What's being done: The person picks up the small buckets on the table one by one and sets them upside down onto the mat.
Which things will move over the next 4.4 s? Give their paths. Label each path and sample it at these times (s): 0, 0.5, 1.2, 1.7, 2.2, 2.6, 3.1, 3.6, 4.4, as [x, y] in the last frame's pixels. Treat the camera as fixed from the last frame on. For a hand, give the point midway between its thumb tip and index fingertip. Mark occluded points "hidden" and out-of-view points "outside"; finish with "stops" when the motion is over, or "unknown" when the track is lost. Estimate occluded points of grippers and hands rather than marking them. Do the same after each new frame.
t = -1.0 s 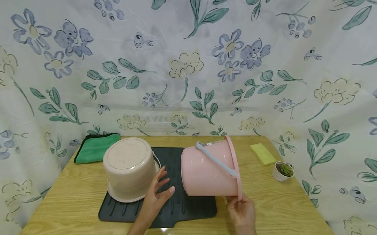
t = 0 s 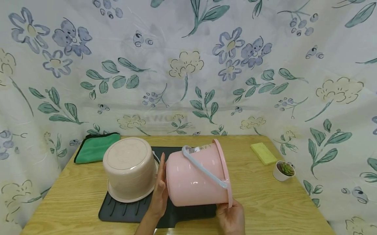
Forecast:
pink plastic bucket: [199, 176] [195, 179] [195, 180] [196, 175] [189, 171] [186, 170] [185, 173] [187, 169] [187, 166]
left hand: [159, 164] [164, 167] [165, 170] [170, 170] [177, 169] [178, 170] [183, 169] [187, 159] [197, 148]
right hand: [222, 194] [217, 196] [217, 196] [210, 192] [209, 193] [209, 200] stops

